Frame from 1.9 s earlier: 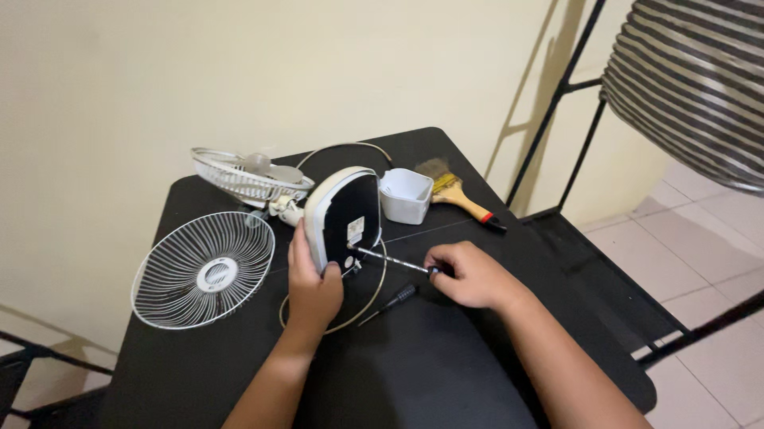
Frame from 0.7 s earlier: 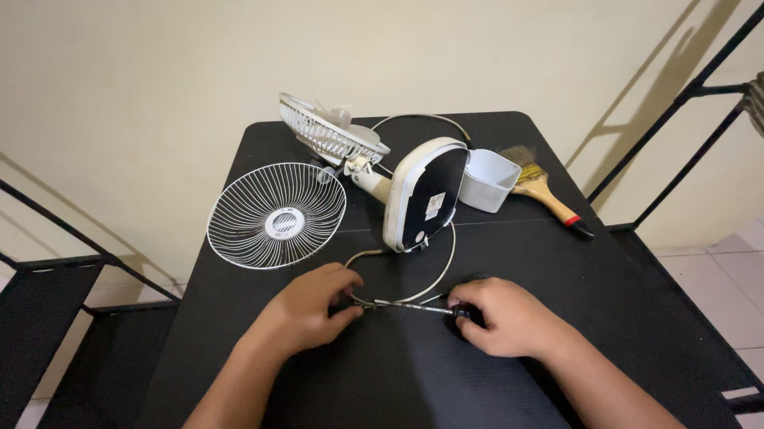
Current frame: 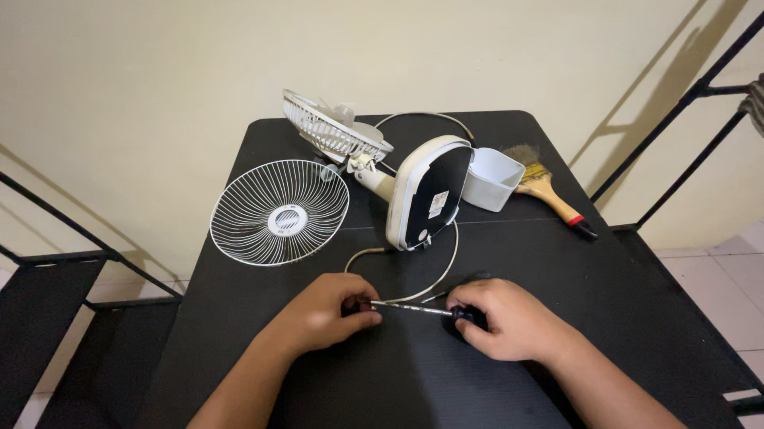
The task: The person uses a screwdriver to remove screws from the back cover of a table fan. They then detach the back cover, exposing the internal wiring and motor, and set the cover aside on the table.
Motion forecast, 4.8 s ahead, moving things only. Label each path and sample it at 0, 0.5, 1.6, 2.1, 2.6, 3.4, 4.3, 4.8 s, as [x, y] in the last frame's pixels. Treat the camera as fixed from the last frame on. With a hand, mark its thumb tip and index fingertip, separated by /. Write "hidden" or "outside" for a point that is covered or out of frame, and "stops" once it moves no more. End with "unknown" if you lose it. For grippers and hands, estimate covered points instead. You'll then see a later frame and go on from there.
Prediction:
white table fan: [390, 184] [390, 184] [390, 184] [390, 184] [396, 179] [410, 168] [416, 171] [417, 166]
black fan cover with stickers: [437, 198] [437, 198] [437, 198] [437, 198] [439, 196] [427, 210] [430, 211] [433, 205]
red and black screwdriver: [451, 312] [464, 308] [477, 311] [529, 286] stops
left hand: [379, 323]/[376, 310] [360, 315]/[357, 306] [395, 325]/[396, 304] [407, 312]/[404, 279] [416, 232]/[384, 198] [392, 238]/[370, 195] [395, 249]/[394, 200] [396, 237]/[399, 190]
right hand: [461, 327]/[456, 314] [473, 324]/[466, 307] [486, 321]/[471, 300] [539, 290]/[526, 276] [475, 230]/[478, 208] [446, 238]/[484, 189] [428, 260]/[446, 262] [418, 252]/[426, 258]

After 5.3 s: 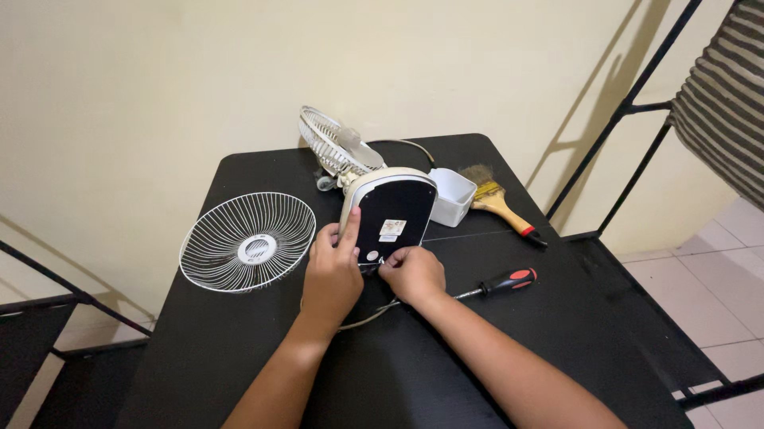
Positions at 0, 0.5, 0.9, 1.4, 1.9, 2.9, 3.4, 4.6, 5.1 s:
black fan cover with stickers: [393, 222] [393, 223] [393, 223] [394, 222] [393, 224] [413, 227] [360, 241] [167, 377] [127, 374]
left hand: [354, 251]/[357, 210] [357, 256]/[357, 212] [358, 259]/[358, 214] [358, 261]/[358, 215] [357, 263]/[360, 216] [375, 264]/[360, 237] [338, 254]/[336, 231] [211, 321]/[195, 312] [288, 338]/[269, 333]
right hand: [383, 270]/[389, 270] [386, 270]/[391, 271] [410, 252]/[426, 246] [405, 247]/[423, 231] [409, 242]/[426, 237] [443, 223]/[439, 218] [393, 250]/[400, 221] [328, 354]/[306, 331] [333, 349]/[314, 337]

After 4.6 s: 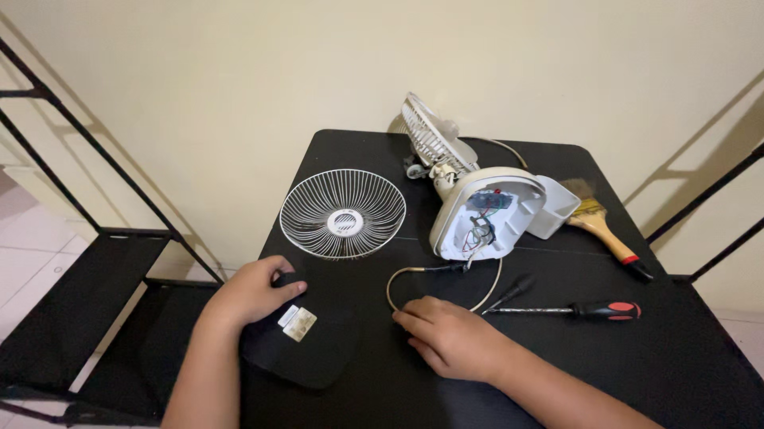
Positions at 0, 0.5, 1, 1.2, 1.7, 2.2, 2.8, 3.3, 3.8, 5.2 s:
black fan cover with stickers: [303, 332] [316, 324] stops
left hand: [304, 287]/[289, 275] [375, 320]/[356, 311] [400, 333]/[397, 319] [400, 333]/[398, 324] [395, 334]/[398, 323] [397, 329]/[400, 322] [331, 315]/[334, 309] [333, 324]/[333, 310] [345, 324]/[343, 315] [328, 297]/[337, 280]
right hand: [415, 345]/[397, 318] [418, 342]/[401, 325] [421, 336]/[405, 315] [419, 338]/[406, 322] [415, 344]/[414, 336] [424, 338]/[413, 329] [420, 345]/[408, 331] [418, 349]/[403, 334] [421, 355]/[402, 342] [362, 263]/[355, 258]

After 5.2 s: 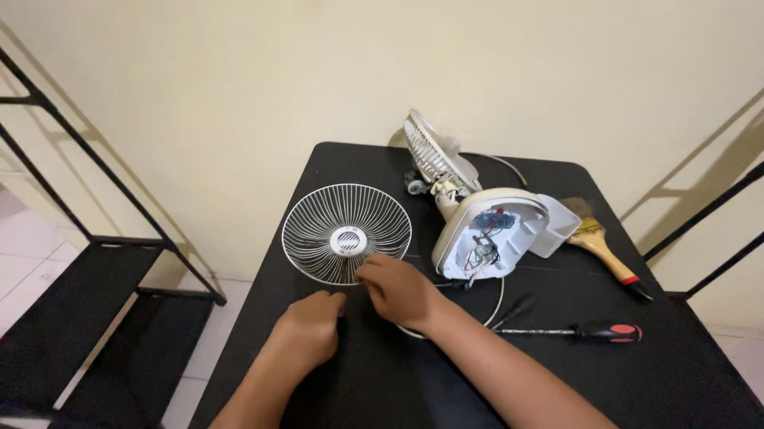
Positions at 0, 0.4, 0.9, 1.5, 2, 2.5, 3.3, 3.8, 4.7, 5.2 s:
round white wire fan grille: [347, 235] [347, 235] [347, 235] [347, 235] [347, 235] [364, 248] [355, 248] [356, 248] [366, 249] [365, 250]
left hand: [332, 317]/[341, 300] [333, 320]/[339, 309] [335, 328]/[334, 320] [322, 322]/[325, 315] [336, 252]/[340, 244] [344, 245]/[343, 243] [353, 247]/[351, 243] [353, 244]/[352, 246] [353, 252]/[352, 247] [353, 260]/[348, 261]
right hand: [368, 284]/[360, 279] [369, 284]/[361, 279] [372, 279]/[365, 274] [372, 280]/[365, 277] [372, 281]/[369, 277] [384, 254]/[379, 249] [364, 254]/[358, 250] [362, 258]/[357, 252] [356, 253]/[356, 248] [359, 263]/[356, 255]

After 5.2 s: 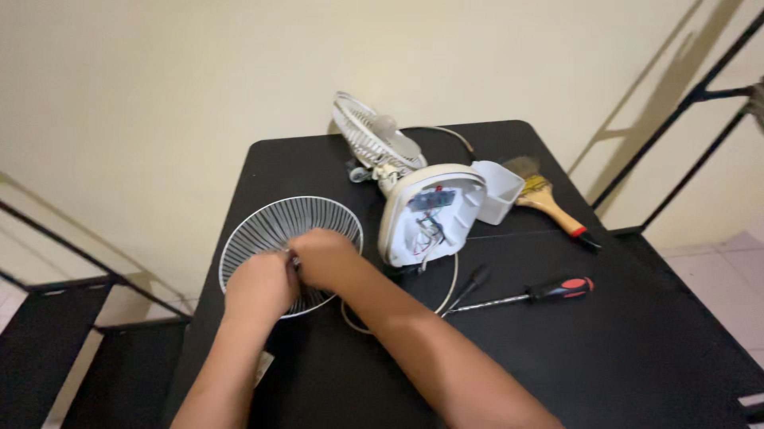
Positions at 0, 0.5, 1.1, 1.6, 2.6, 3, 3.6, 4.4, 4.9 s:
left hand: [292, 265]/[287, 268] [291, 278]/[289, 271] [289, 295]/[296, 278] [286, 295]/[293, 271] [287, 296]/[303, 273] [287, 294]/[300, 265] [288, 292]/[297, 272] [300, 287]/[300, 272] [321, 303]/[319, 301]
right hand: [302, 266]/[297, 258] [300, 279]/[296, 268] [319, 277]/[306, 266] [325, 265]/[305, 265] [321, 260]/[307, 260] [320, 262]/[305, 265] [322, 268]/[308, 271] [320, 266]/[305, 265] [437, 318]/[421, 307]

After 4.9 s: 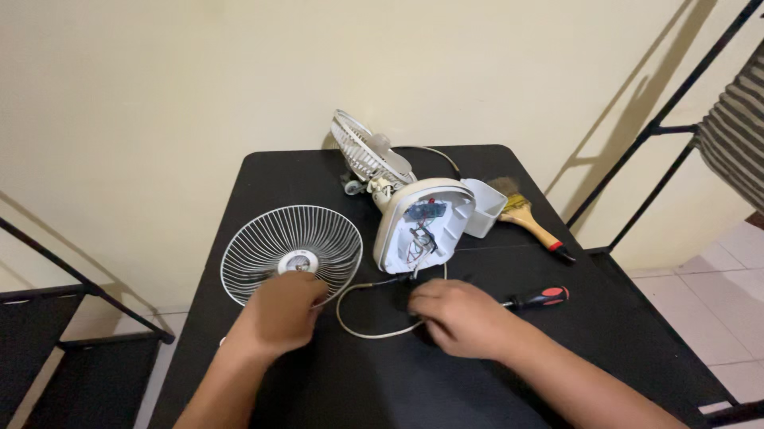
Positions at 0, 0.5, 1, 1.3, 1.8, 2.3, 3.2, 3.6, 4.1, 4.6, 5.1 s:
left hand: [318, 306]/[317, 304] [384, 335]/[379, 298] [404, 335]/[408, 323] [411, 295]/[406, 268] [389, 238]/[387, 221] [384, 244]/[380, 225] [399, 294]/[359, 246] [405, 298]/[360, 245] [377, 271]/[369, 256] [382, 274]/[372, 254] [385, 280]/[383, 264]
right hand: [430, 321]/[415, 311] [462, 315]/[452, 294] [470, 305]/[470, 291] [474, 300]/[479, 289] [469, 280]/[469, 257] [469, 265]/[478, 227] [461, 273]/[467, 227] [456, 274]/[462, 226] [456, 278]/[460, 229] [458, 280]/[463, 231] [460, 277]/[467, 239]

